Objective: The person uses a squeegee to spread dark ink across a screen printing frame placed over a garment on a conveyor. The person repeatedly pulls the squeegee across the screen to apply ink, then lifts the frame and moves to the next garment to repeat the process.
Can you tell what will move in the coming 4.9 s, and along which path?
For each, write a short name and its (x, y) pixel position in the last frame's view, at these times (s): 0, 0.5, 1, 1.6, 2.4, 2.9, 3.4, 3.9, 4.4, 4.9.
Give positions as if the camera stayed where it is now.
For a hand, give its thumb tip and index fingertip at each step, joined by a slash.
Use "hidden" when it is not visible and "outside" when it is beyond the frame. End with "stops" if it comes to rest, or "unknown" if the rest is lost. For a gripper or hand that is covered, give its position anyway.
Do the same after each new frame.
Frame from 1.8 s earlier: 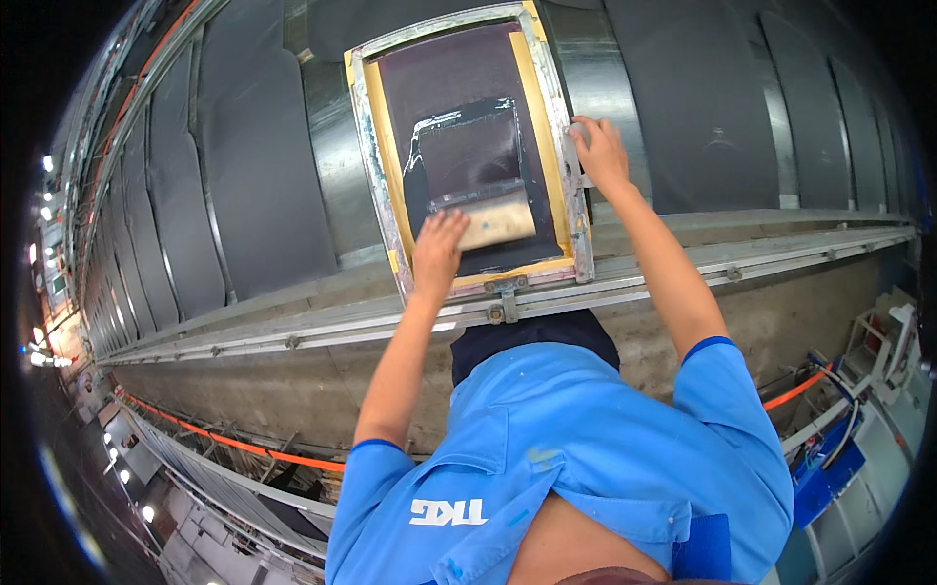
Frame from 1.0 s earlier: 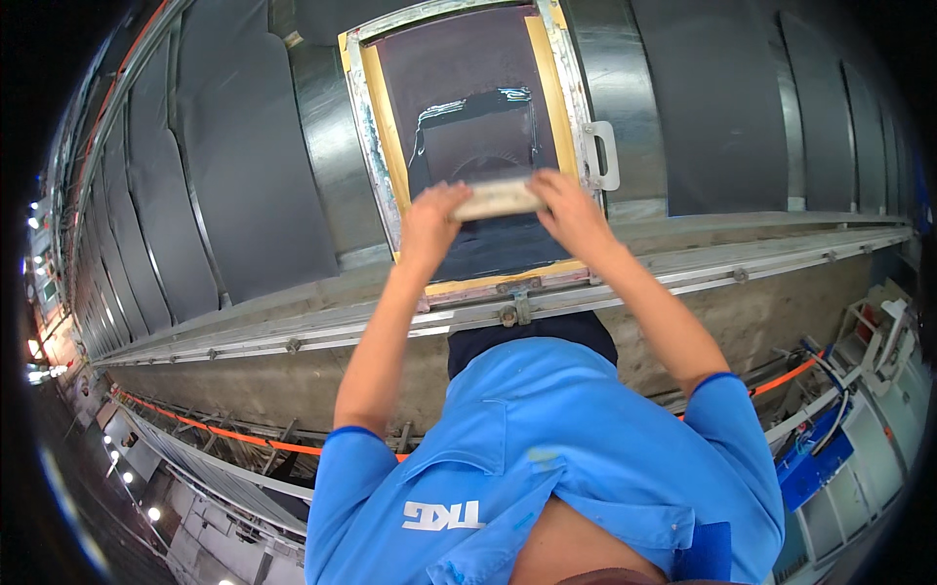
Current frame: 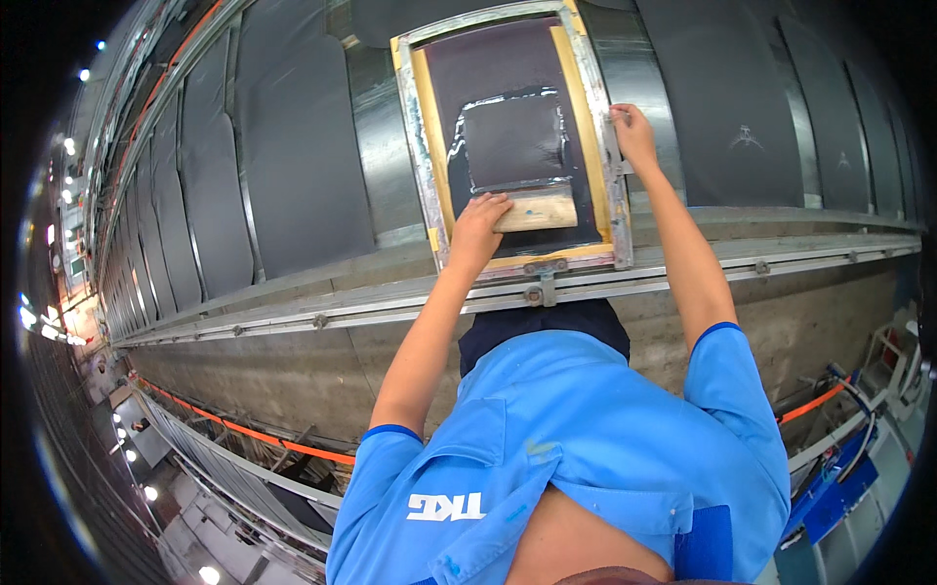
wooden squeegee: (529, 211) (382, 245) (336, 274) (310, 179) (319, 180) (333, 250) (291, 267) (248, 283) (253, 302) (236, 230)
screen printing frame: (509, 139) (353, 178) (320, 197) (313, 196) (313, 196) (316, 198) (261, 215) (227, 241) (234, 239) (216, 244)
left hand: (496, 228)/(509, 200) (362, 271)/(362, 242) (321, 295)/(319, 270) (295, 197)/(300, 178) (301, 194)/(307, 174) (316, 264)/(318, 244) (282, 284)/(277, 264) (242, 298)/(238, 281) (247, 314)/(244, 299) (227, 240)/(228, 225)
right hand: (610, 109)/(612, 106) (441, 136)/(448, 132) (382, 159)/(391, 155) (326, 185)/(326, 167) (342, 179)/(336, 165) (388, 175)/(401, 153) (309, 168)/(320, 161) (259, 212)/(267, 207) (267, 213)/(275, 208) (249, 232)/(243, 220)

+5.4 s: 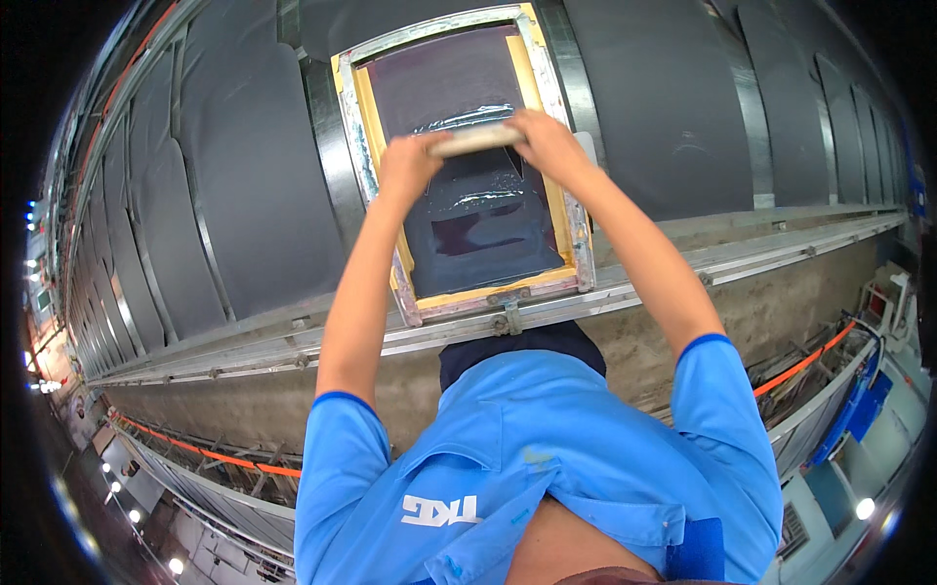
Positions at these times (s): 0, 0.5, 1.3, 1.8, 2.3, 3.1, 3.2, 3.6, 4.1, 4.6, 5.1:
wooden squeegee: (476, 140) (489, 234) (375, 267) (308, 297) (289, 241) (275, 200) (278, 193) (302, 284) (292, 297) (218, 322) (221, 344)
screen printing frame: (463, 161) (463, 161) (333, 195) (281, 224) (270, 230) (270, 230) (270, 230) (270, 230) (277, 231) (191, 274) (195, 271)
left hand: (434, 161)/(448, 132) (453, 248)/(464, 224) (353, 292)/(352, 264) (292, 318)/(291, 295) (269, 258)/(270, 236) (258, 220)/(260, 197) (259, 211)/(262, 190) (286, 295)/(287, 278) (281, 313)/(275, 291) (210, 342)/(204, 323) (215, 361)/(208, 345)
right hand: (518, 143)/(508, 123) (526, 246)/(518, 218) (438, 141)/(442, 134) (353, 185)/(361, 178) (309, 210)/(317, 177) (302, 196)/(291, 182) (305, 190)/(296, 176) (329, 297)/(324, 273) (337, 177)/(346, 167) (217, 252)/(222, 245) (222, 246)/(227, 237)

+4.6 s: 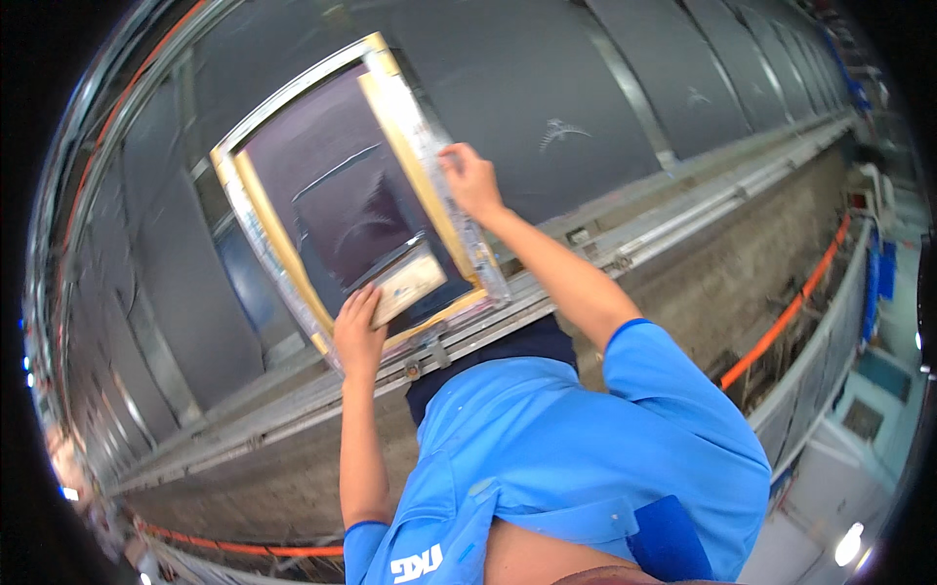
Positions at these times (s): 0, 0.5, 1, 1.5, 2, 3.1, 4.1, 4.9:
wooden squeegee: (404, 284) (402, 322) (351, 181) (364, 226) (382, 266) (258, 358) (228, 348) (197, 295)
screen printing frame: (359, 209) (355, 214) (348, 214) (348, 214) (348, 214) (234, 290) (223, 312) (223, 312)
left hand: (379, 324)/(377, 289) (380, 361)/(380, 327) (322, 205)/(328, 182) (336, 254)/(341, 228) (354, 287)/(359, 262) (254, 385)/(241, 362) (219, 370)/(213, 349) (189, 314)/(187, 296)
right hand: (443, 158)/(445, 155) (443, 157)/(445, 148) (385, 183)/(376, 160) (404, 217)/(388, 200) (422, 264)/(405, 244) (256, 233)/(263, 225) (238, 287)/(238, 266) (214, 289)/(207, 277)

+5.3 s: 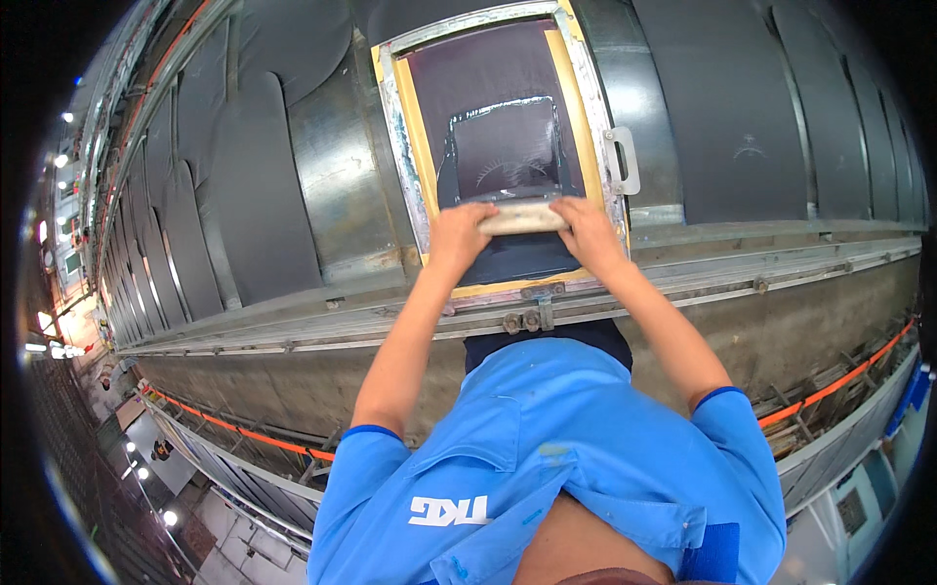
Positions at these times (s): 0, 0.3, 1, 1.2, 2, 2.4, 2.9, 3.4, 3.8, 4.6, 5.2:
wooden squeegee: (521, 218) (525, 221) (353, 269) (300, 288) (302, 305) (261, 196) (280, 259) (283, 242) (288, 292) (273, 324) (265, 233)
screen printing frame: (501, 151) (507, 152) (332, 191) (285, 208) (292, 212) (276, 221) stops
left hand: (485, 228)/(494, 206) (490, 239)/(499, 215) (337, 297)/(332, 271) (288, 314)/(284, 290) (286, 320)/(284, 301) (252, 215)/(254, 197) (269, 270)/(268, 251) (268, 253)/(270, 236) (280, 304)/(276, 283) (264, 333)/(249, 317) (263, 262)/(288, 250)
right hand: (562, 226)/(555, 203) (618, 129)/(629, 112) (397, 146)/(405, 138) (325, 183)/(330, 176) (337, 176)/(342, 166) (277, 202)/(275, 180) (303, 261)/(288, 243) (309, 245)/(293, 228) (312, 300)/(292, 284) (307, 332)/(284, 318) (285, 266)/(286, 269)

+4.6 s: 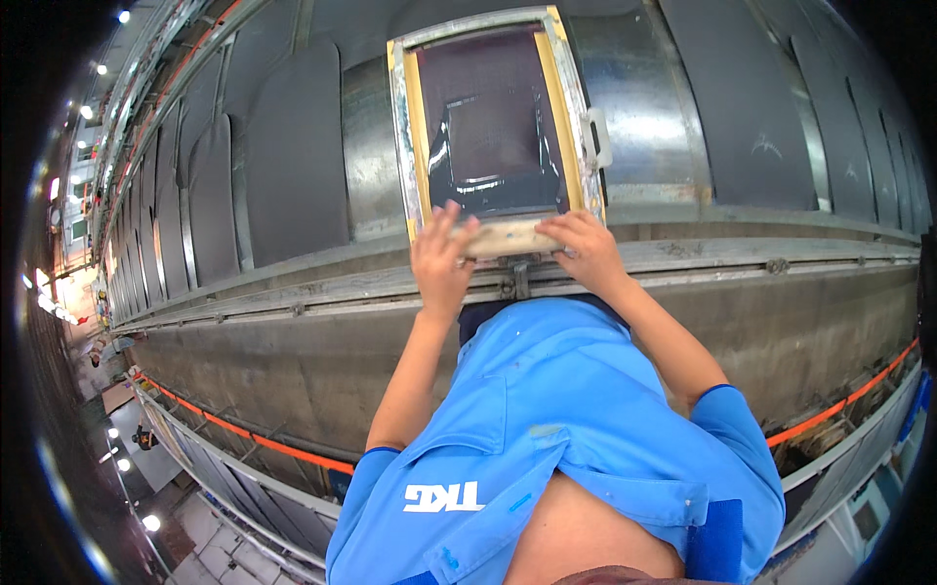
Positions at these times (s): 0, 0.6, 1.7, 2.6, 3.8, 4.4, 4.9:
wooden squeegee: (507, 237) (528, 132) (415, 169) (491, 118) (309, 258) (322, 277) (305, 168)
screen printing frame: (493, 139) (493, 139) (491, 143) (494, 129) (304, 183) (317, 195) (294, 192)
left hand: (466, 254)/(470, 222) (501, 165)/(529, 164) (425, 194)/(406, 188) (487, 157)/(475, 131) (292, 279)/(291, 257) (300, 291)/(304, 269) (292, 183)/(295, 168)
right hand: (557, 251)/(543, 225) (563, 168)/(549, 174) (586, 119)/(602, 105) (582, 106)/(587, 98) (362, 155)/(363, 150) (380, 149)/(385, 143) (319, 173)/(322, 152)

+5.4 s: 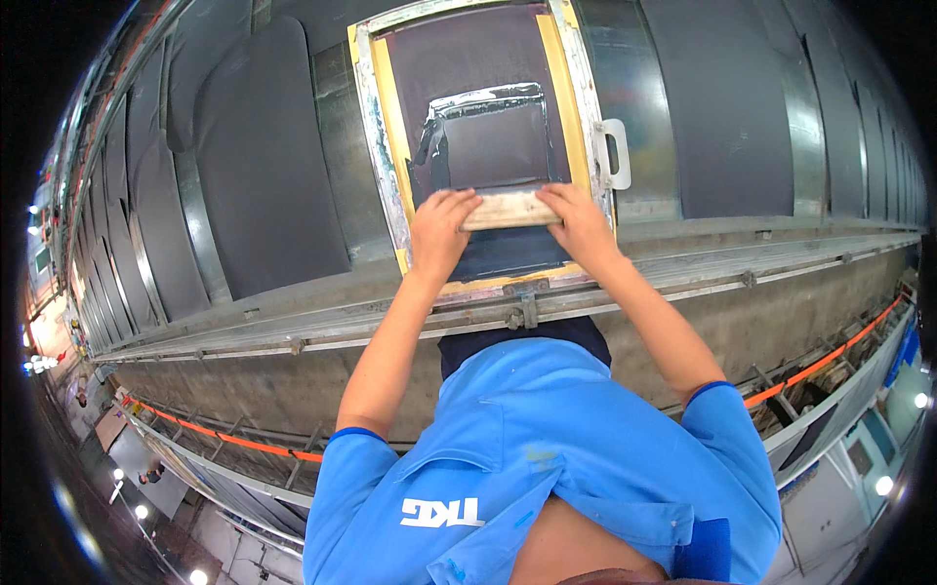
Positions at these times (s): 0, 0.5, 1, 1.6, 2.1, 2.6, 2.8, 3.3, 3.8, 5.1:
wooden squeegee: (508, 211) (503, 172) (503, 223) (349, 253) (307, 296) (271, 200) (283, 201) (273, 186) (299, 275) (203, 311)
screen printing frame: (483, 146) (483, 146) (487, 146) (319, 189) (283, 210) (265, 216) (265, 216) (265, 216) (265, 216) (189, 256)
left hand: (456, 215)/(477, 191) (454, 183)/(473, 159) (466, 235)/(479, 211) (327, 280)/(325, 256) (288, 314)/(287, 295) (259, 215)/(260, 199) (260, 213)/(264, 198) (257, 203)/(259, 185) (279, 279)/(282, 266) (199, 325)/(194, 312)
right hand: (552, 216)/(540, 186) (549, 184)/(541, 157) (605, 122)/(611, 111) (427, 125)/(431, 121) (358, 163)/(366, 156) (288, 207)/(288, 171) (313, 203)/(302, 181) (301, 191)/(288, 175) (326, 280)/(316, 258) (208, 234)/(214, 228)

